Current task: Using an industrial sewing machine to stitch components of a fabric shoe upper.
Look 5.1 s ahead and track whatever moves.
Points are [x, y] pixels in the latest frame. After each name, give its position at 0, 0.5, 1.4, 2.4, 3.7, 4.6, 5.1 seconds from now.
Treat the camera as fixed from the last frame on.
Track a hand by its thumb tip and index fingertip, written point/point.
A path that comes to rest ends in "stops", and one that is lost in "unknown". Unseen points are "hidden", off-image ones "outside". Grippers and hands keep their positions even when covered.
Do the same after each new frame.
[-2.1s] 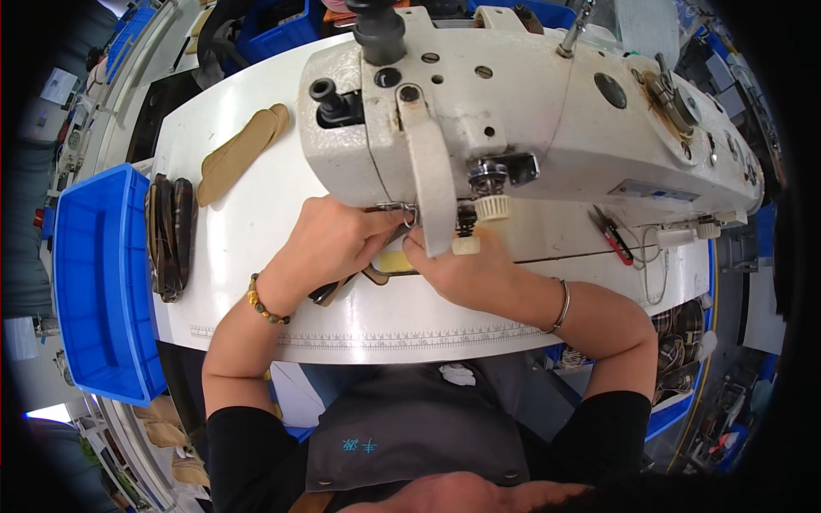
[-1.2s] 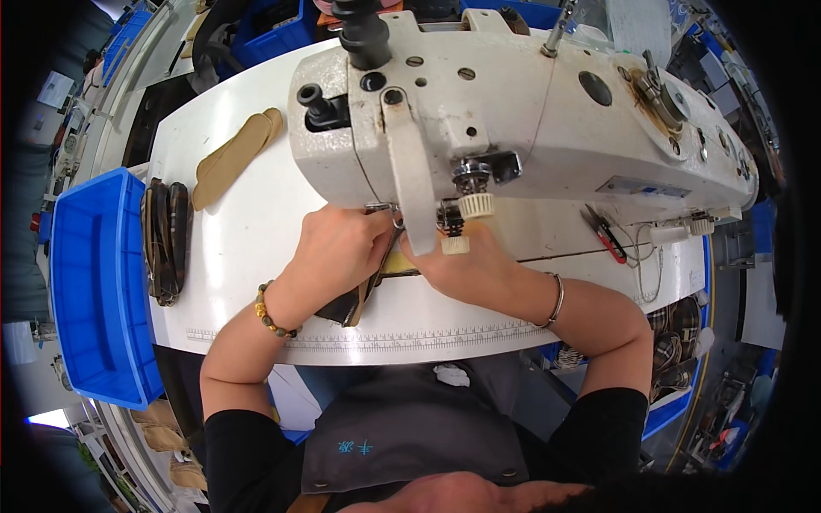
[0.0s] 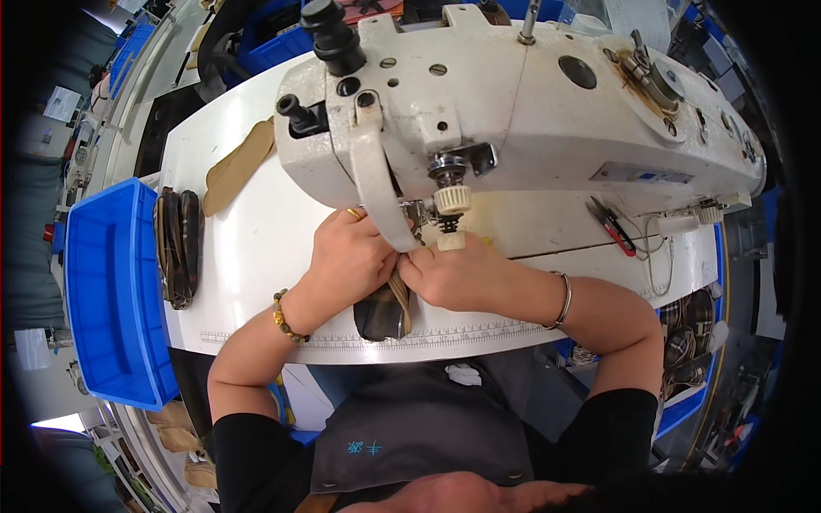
plaid fabric shoe upper with tan lining: [386, 292] [387, 286] [386, 263] [384, 250] [395, 253] [397, 229] [395, 236]
left hand: [388, 248]/[404, 231] [392, 257]/[403, 239] [406, 291]/[421, 270] [404, 293]/[413, 271] [400, 253]/[415, 242] [381, 262]/[399, 242] [378, 257]/[400, 237]
right hand: [419, 274]/[423, 270] [428, 267]/[432, 263] [431, 328]/[439, 324] [432, 324]/[433, 310] [427, 294]/[424, 275] [423, 282]/[426, 276] [425, 285]/[430, 278]

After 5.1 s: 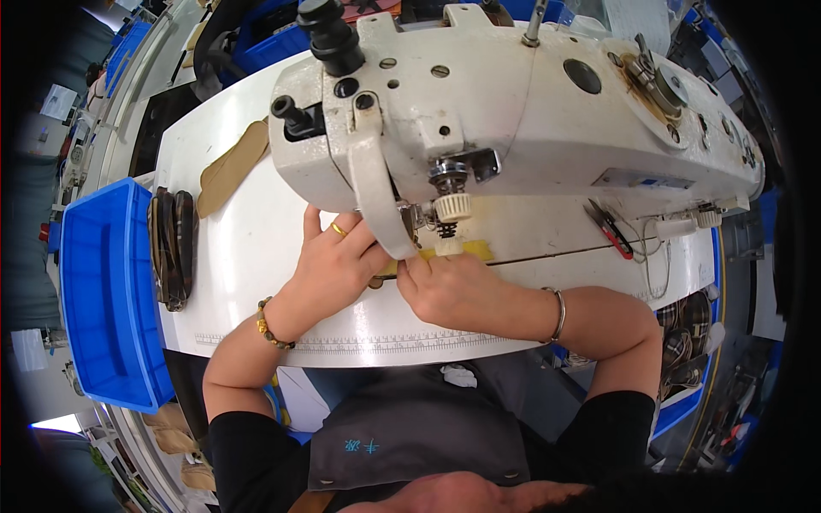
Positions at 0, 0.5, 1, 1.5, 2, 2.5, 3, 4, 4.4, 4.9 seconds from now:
plaid fabric shoe upper with tan lining: [391, 237] [381, 232] [380, 231] [387, 232] [385, 226] [358, 196] [344, 175] [336, 176] [334, 179] [330, 179]
left hand: [374, 259]/[397, 238] [392, 256]/[401, 243] [388, 258]/[401, 242] [377, 233]/[389, 225] [382, 237]/[385, 222] [374, 240]/[389, 214] [367, 227]/[382, 209] [378, 228]/[387, 219] [382, 235]/[393, 225] [382, 239]/[393, 226]
right hand: [421, 287]/[427, 280] [423, 291]/[423, 279] [422, 291]/[424, 280] [423, 268]/[406, 240] [425, 261]/[405, 233] [432, 228]/[412, 216] [427, 222]/[419, 211] [424, 223]/[412, 212] [417, 229]/[415, 224] [434, 235]/[425, 228]

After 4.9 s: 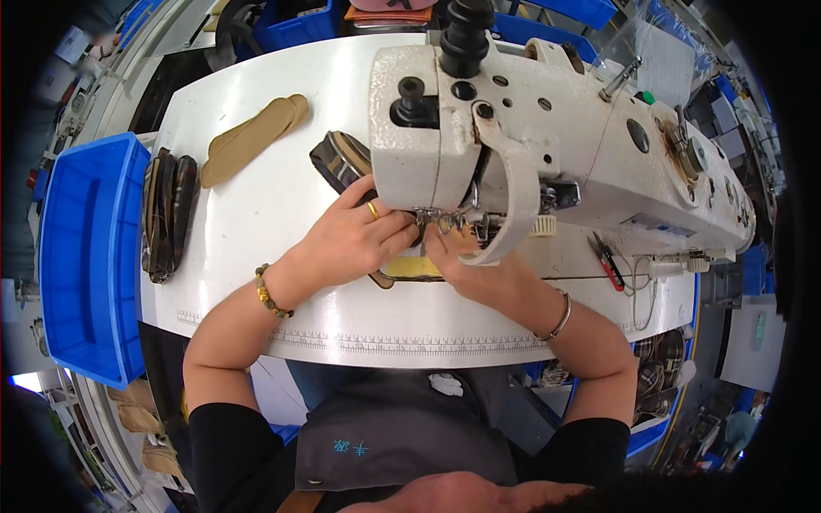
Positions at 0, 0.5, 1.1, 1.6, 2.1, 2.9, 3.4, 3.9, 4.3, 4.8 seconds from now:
plaid fabric shoe upper with tan lining: [353, 171] [344, 179] [337, 183] [332, 188] [336, 196] [336, 203] [334, 211] [332, 209] [328, 205] [332, 201]
crumpled white tissue: [446, 385] [446, 385] [446, 385] [446, 385] [446, 385] [446, 385] [446, 385] [460, 346] [456, 371] hidden
left hand: [396, 240]/[409, 228] [389, 243]/[409, 228] [389, 237]/[409, 221] [386, 233]/[404, 218] [387, 241]/[406, 223] [390, 235]/[404, 217] [370, 224]/[387, 215] [380, 220]/[395, 213] stops
right hand: [446, 244]/[439, 236] [454, 241]/[437, 227] [440, 248]/[432, 232] [434, 247]/[438, 247] [440, 260]/[430, 239] [438, 267]/[427, 245] [469, 375]/[470, 375] [435, 354]/[436, 352] [435, 398]/[436, 382] [424, 354]/[424, 347]

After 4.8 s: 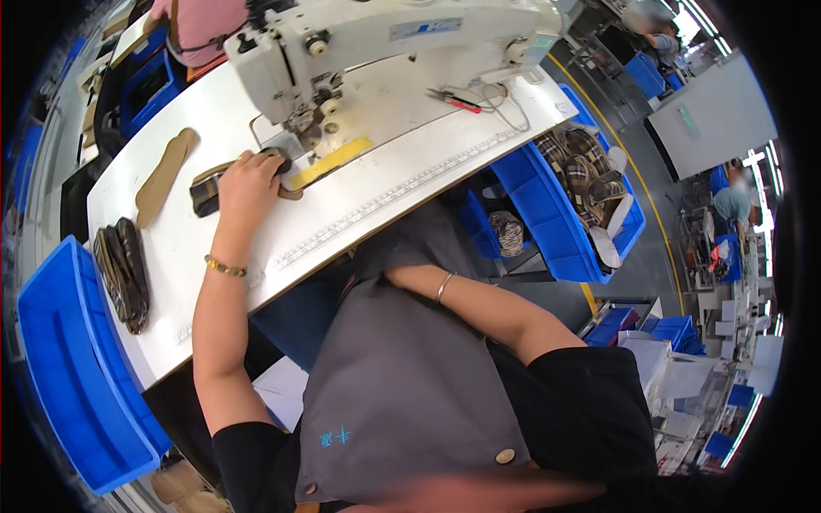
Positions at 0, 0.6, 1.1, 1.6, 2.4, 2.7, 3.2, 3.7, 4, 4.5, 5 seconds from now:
plaid fabric shoe upper with tan lining: [233, 178] [440, 204] [615, 156] [615, 156] hidden hidden hidden hidden hidden hidden hidden
left hand: [272, 175]/[279, 162] [374, 302]/[387, 296] [347, 287]/[345, 269] [330, 152]/[327, 135] [257, 33]/[248, 10] [315, 236]/[302, 216] [350, 350]/[341, 328] [382, 393]/[390, 364] [287, 344]/[286, 350] [304, 344]/[309, 351] [302, 346]/[266, 336]
right hand: [384, 281]/[381, 278] [457, 237]/[455, 213] [535, 232]/[550, 218] [465, 244]/[469, 225] [395, 278]/[381, 251] [420, 286]/[413, 287] [448, 312]/[433, 311] [468, 309]/[459, 305] [423, 262]/[416, 246] [409, 290]/[399, 264] [455, 229]/[466, 210]

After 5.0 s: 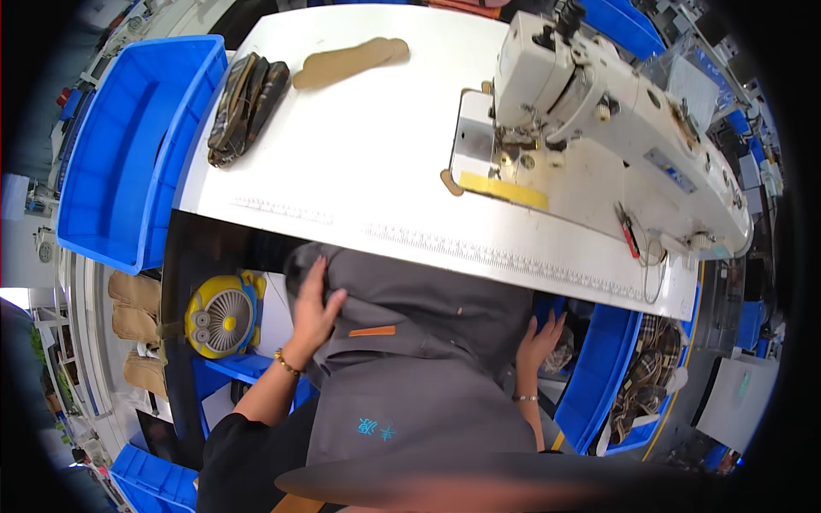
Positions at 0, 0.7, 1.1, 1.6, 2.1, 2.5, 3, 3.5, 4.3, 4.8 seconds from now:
plaid fabric shoe upper: [232, 108] [232, 108] [232, 108] [232, 108] [227, 114] [197, 100] [406, 204] [392, 272] [426, 249] [423, 272]
tan oval fabric panel: [345, 63] [346, 63] [361, 82] [409, 146] stops
left hand: [342, 294]/[321, 260] [332, 90]/[336, 79] [322, 100]/[334, 80] [283, 105]/[275, 82] [226, 101]/[217, 115] [181, 97]/[177, 123] [362, 187]/[357, 203] [411, 195]/[405, 220] [433, 230]/[443, 224] [440, 269]/[447, 256]
right hand: [533, 317]/[553, 311] [533, 264]/[539, 267] [526, 255]/[531, 258] [459, 220]/[448, 168] [443, 269]/[404, 255] [478, 408]/[431, 397] [412, 247]/[410, 205] [406, 287]/[404, 278] [461, 223]/[454, 237] [451, 241]/[445, 253]

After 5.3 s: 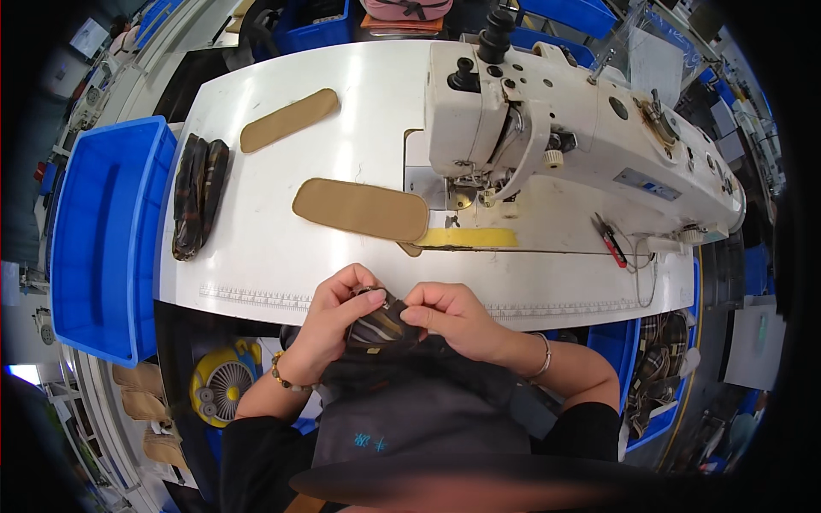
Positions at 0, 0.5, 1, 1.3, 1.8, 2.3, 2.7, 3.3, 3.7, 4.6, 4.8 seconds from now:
plaid fabric shoe upper: [378, 326] [375, 330] [369, 238] [366, 222] [372, 222] [369, 219] [368, 223] [367, 216] [369, 215] [385, 208] [385, 206]
tan oval fabric panel: [361, 209] [361, 209] [364, 210] [326, 198] [330, 191] [328, 190] [323, 191] [329, 182] [330, 182] [341, 179] [342, 178]
left hand: [375, 284]/[377, 295] [366, 303]/[372, 302] [415, 219]/[421, 216] [424, 205]/[424, 200] [432, 201]/[438, 183] [431, 201]/[433, 184] [421, 200]/[422, 191] [427, 200]/[424, 187] [430, 195]/[428, 179] [430, 176]/[441, 156] [435, 173]/[443, 152]
right hand: [405, 312]/[403, 324] [394, 327]/[401, 327] [422, 272]/[421, 242] [442, 261]/[433, 239] [449, 244]/[448, 240] [440, 230]/[454, 248] [446, 254]/[432, 234] [445, 255]/[435, 237] [446, 255]/[435, 237] [453, 212]/[455, 212] [454, 210]/[457, 212]

